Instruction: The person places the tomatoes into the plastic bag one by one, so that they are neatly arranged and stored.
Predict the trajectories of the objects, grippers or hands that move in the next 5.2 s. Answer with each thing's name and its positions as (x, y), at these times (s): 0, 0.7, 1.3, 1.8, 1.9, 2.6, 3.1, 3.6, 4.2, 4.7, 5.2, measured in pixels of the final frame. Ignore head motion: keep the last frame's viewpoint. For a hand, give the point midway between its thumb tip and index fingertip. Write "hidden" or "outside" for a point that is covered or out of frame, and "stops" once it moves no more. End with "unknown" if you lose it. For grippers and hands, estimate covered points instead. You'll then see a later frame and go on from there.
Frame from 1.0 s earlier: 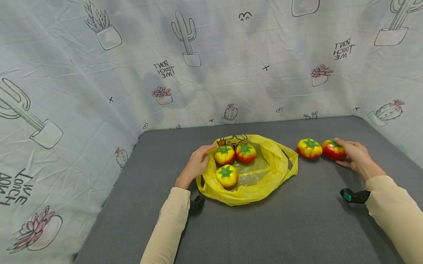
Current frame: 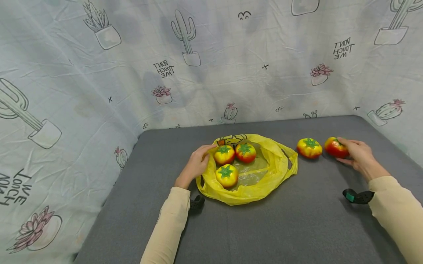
red and yellow tomato: (337, 147) (332, 140) (318, 137) (301, 140) (298, 141) (284, 146) (272, 151) (263, 157) (255, 163) (252, 168) (250, 171)
right hand: (340, 138) (334, 130) (322, 127) (304, 129) (301, 130) (284, 135) (273, 140) (262, 147) (253, 155) (250, 159) (247, 162)

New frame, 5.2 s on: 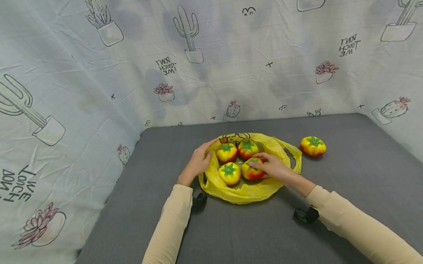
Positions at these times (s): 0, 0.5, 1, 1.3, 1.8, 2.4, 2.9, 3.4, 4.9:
right hand: (250, 160) (249, 162) (247, 162) (248, 162) (261, 153) (309, 128) (331, 129) (336, 134) (331, 138)

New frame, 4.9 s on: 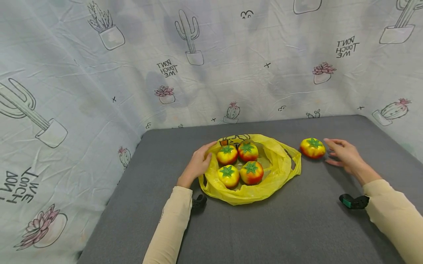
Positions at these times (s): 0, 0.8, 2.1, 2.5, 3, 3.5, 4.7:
mostly yellow tomato: (313, 148) (311, 148) (312, 148) (312, 148) (312, 147) (311, 145) (292, 142)
right hand: (330, 139) (318, 140) (317, 141) (318, 141) (318, 140) (317, 137) (296, 134)

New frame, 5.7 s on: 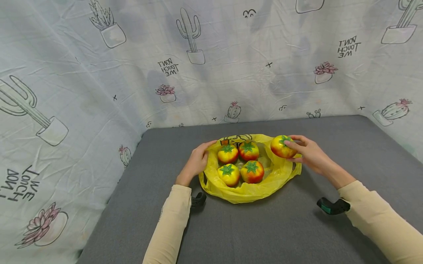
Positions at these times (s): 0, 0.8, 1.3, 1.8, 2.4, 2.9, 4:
mostly yellow tomato: (284, 147) (276, 150) (272, 154) (269, 157) (267, 159) (267, 161) hidden
right hand: (287, 138) (279, 143) (274, 147) (270, 150) (269, 152) (268, 154) unknown

